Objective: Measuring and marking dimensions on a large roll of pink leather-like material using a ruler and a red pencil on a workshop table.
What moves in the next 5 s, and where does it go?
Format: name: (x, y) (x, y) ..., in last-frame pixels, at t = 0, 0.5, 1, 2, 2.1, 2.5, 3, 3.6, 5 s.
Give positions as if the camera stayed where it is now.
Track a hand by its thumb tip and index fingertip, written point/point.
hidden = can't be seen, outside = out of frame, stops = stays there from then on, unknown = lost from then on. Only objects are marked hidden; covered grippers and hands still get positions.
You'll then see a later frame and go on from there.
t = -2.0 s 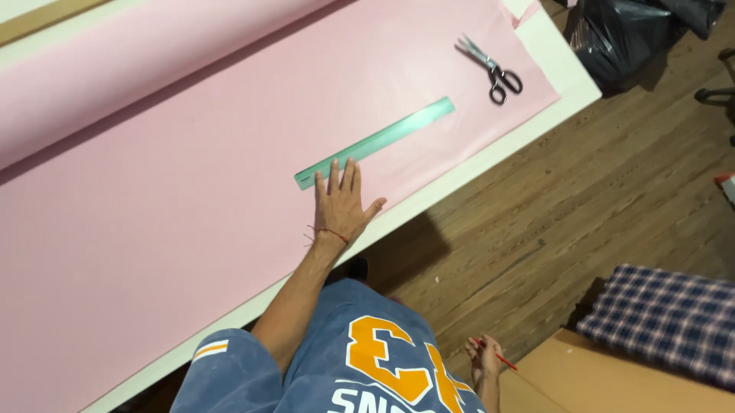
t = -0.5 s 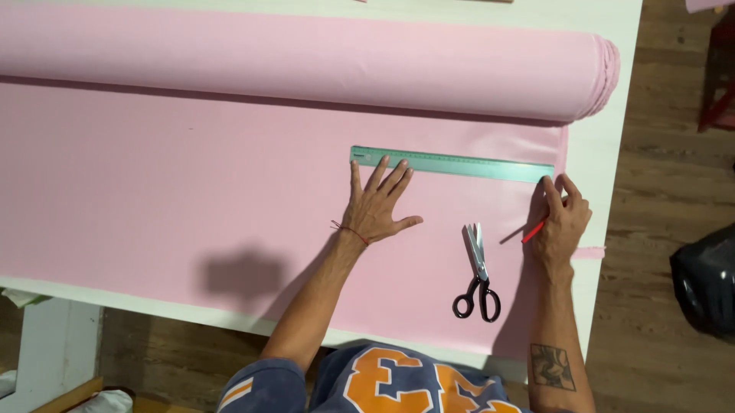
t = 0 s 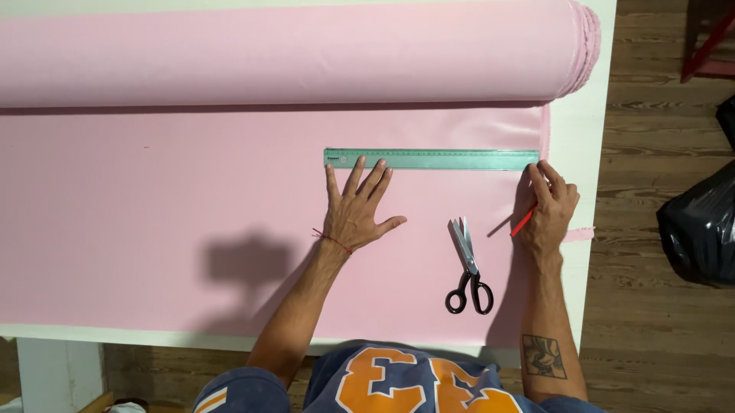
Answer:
green plastic ruler: (432, 159) (434, 157) (437, 159) (435, 158) (434, 159) (438, 158) (439, 160) (437, 156) (308, 239)
red pencil: (527, 217) (528, 215) (530, 219) (527, 218) (526, 218) (542, 217) (377, 141) (379, 134) (635, 337)
left hand: (405, 221)/(390, 171) (407, 218)/(392, 169) (407, 219)/(394, 170) (405, 218)/(392, 170) (405, 218)/(392, 170) (406, 216)/(394, 168) (405, 216)/(385, 185) (403, 216)/(385, 185) (288, 295)/(269, 258)
right hand: (532, 181)/(528, 167) (535, 178)/(531, 164) (538, 183)/(533, 168) (533, 182)/(529, 166) (532, 181)/(529, 166) (541, 178)/(549, 171) (355, 144)/(362, 140) (364, 147)/(371, 140) (643, 311)/(641, 292)

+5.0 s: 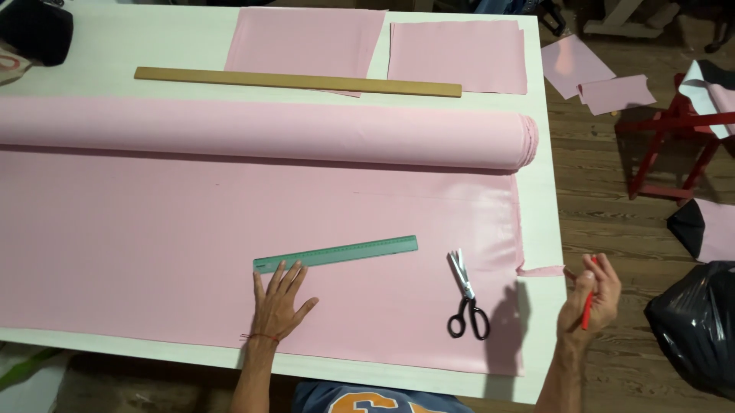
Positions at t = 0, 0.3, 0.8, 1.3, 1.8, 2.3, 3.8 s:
green plastic ruler: (335, 254) (299, 253) (272, 253) (287, 225) (293, 219) stops
red pencil: (589, 296) (514, 322) (365, 313) (370, 255) (365, 254) (361, 251) (366, 254)
left hand: (317, 301)/(304, 268) (278, 297)/(268, 264) (245, 299)/(242, 267) (263, 266)/(258, 234) (265, 259)/(262, 225) stops
right hand: (588, 272)/(585, 261) (511, 298)/(518, 284) (361, 301)/(359, 282) (359, 252)/(354, 235) (353, 246)/(353, 228) (347, 240)/(350, 226) (355, 244)/(357, 230)

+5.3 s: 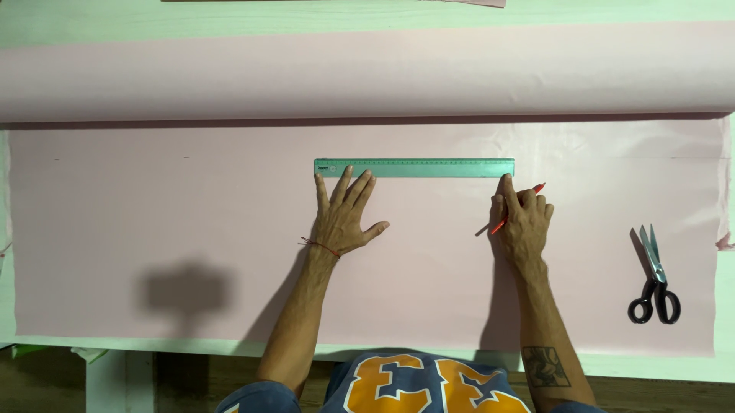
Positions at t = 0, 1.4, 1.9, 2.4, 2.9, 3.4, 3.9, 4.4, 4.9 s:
green plastic ruler: (415, 168) (420, 165) (409, 165) (401, 197) (301, 250) (270, 208) (273, 208) (269, 202) (257, 202)
red pencil: (519, 208) (353, 144) (432, 136) (662, 230) (421, 276) (370, 236) (374, 242) (371, 232) (364, 226)
left hand: (386, 224)/(373, 179) (384, 224)/(364, 198) (380, 222)/(367, 176) (376, 251)/(359, 208) (285, 300)/(269, 265) (244, 263)/(231, 221) (244, 263)/(231, 218) (241, 260)/(228, 215) (242, 257)/(228, 213)
right hand: (497, 193)/(503, 175) (338, 152)/(345, 146) (420, 147)/(427, 138) (640, 211)/(657, 209) (412, 272)/(399, 252) (361, 231)/(349, 210) (365, 237)/(354, 210) (360, 223)/(351, 205) (356, 222)/(344, 199)

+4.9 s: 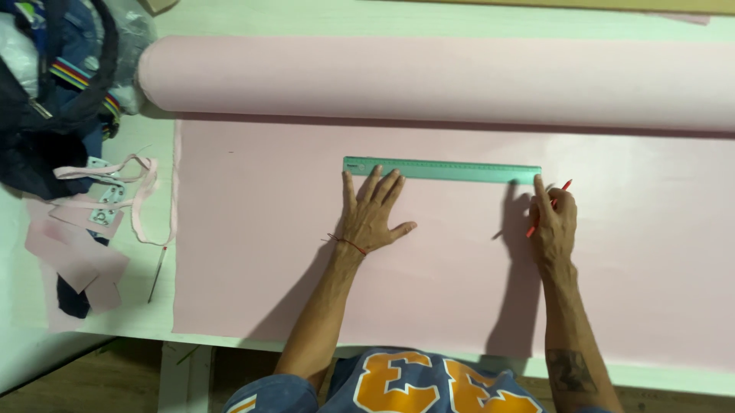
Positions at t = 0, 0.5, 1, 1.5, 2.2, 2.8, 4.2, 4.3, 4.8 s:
green plastic ruler: (442, 171) (450, 171) (441, 170) (429, 191) (365, 200) (360, 196) (361, 194) (361, 193) (354, 192)
red pencil: (550, 208) (400, 151) (448, 148) (640, 207) (481, 230) (475, 227) (476, 228) (476, 227) (450, 214)
left hand: (413, 227)/(403, 180) (412, 227)/(396, 194) (409, 227)/(399, 179) (400, 242)/(388, 195) (336, 251)/(323, 210) (333, 248)/(320, 205) (332, 243)/(319, 204) stops
right hand: (534, 203)/(532, 178) (388, 156)/(395, 150) (435, 155)/(443, 149) (627, 194)/(629, 183) (459, 224)/(455, 205) (454, 217)/(450, 197) (449, 216)/(453, 196) (450, 215)/(453, 195) (440, 196)/(440, 180)

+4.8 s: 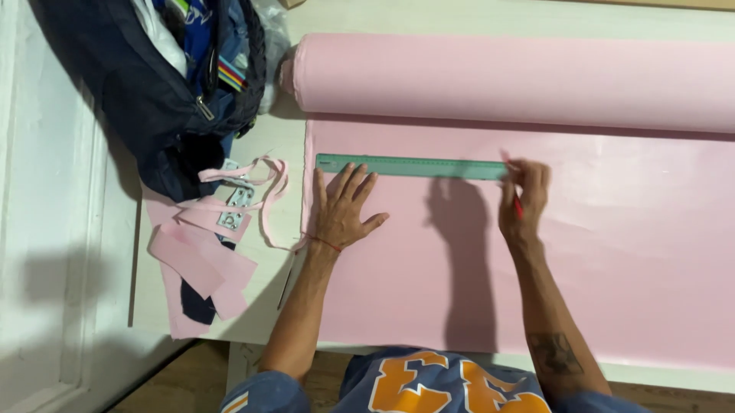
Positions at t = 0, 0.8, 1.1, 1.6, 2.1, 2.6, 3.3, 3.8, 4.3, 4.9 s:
green plastic ruler: (413, 168) (425, 167) (419, 168) (421, 205) (452, 250) (455, 250) (455, 250) (444, 255) (455, 270) (546, 316)
red pencil: (513, 192) (351, 144) (506, 152) outside (532, 194) (524, 179) (530, 183) (619, 280) (664, 412) outside
left hand: (387, 217)/(376, 176) (391, 219)/(377, 176) (390, 217)/(379, 176) (390, 248)/(379, 207) (411, 286)/(410, 255) (413, 287)/(411, 257) (413, 287)/(412, 257) (398, 275)/(404, 251) (409, 296)/(412, 275) (532, 341)/(548, 324)
right hand: (504, 174)/(506, 158) (344, 152)/(349, 143) (495, 159)/(499, 149) (734, 279)/outside (524, 179)/(532, 186) (514, 164)/(519, 171) (523, 168)/(526, 176) (599, 262)/(606, 257) (656, 399)/(650, 379) outside

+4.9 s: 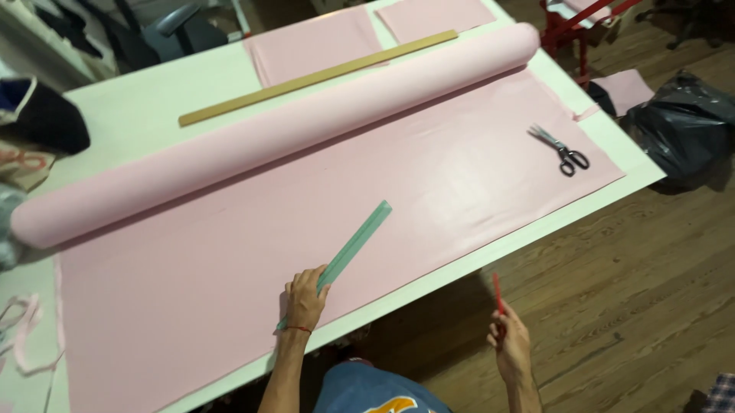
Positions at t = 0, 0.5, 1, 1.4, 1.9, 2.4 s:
green plastic ruler: (335, 266) (348, 248) stops
red pencil: (500, 305) (460, 232) (449, 214) (445, 204) stops
left hand: (328, 287)/(325, 265) (382, 233)/(377, 216) unknown
right hand: (501, 316)/(501, 298) (460, 244)/(465, 235) (439, 235)/(452, 221) (497, 195)/(488, 195) (558, 166)/(557, 155) (563, 169)/(566, 157)

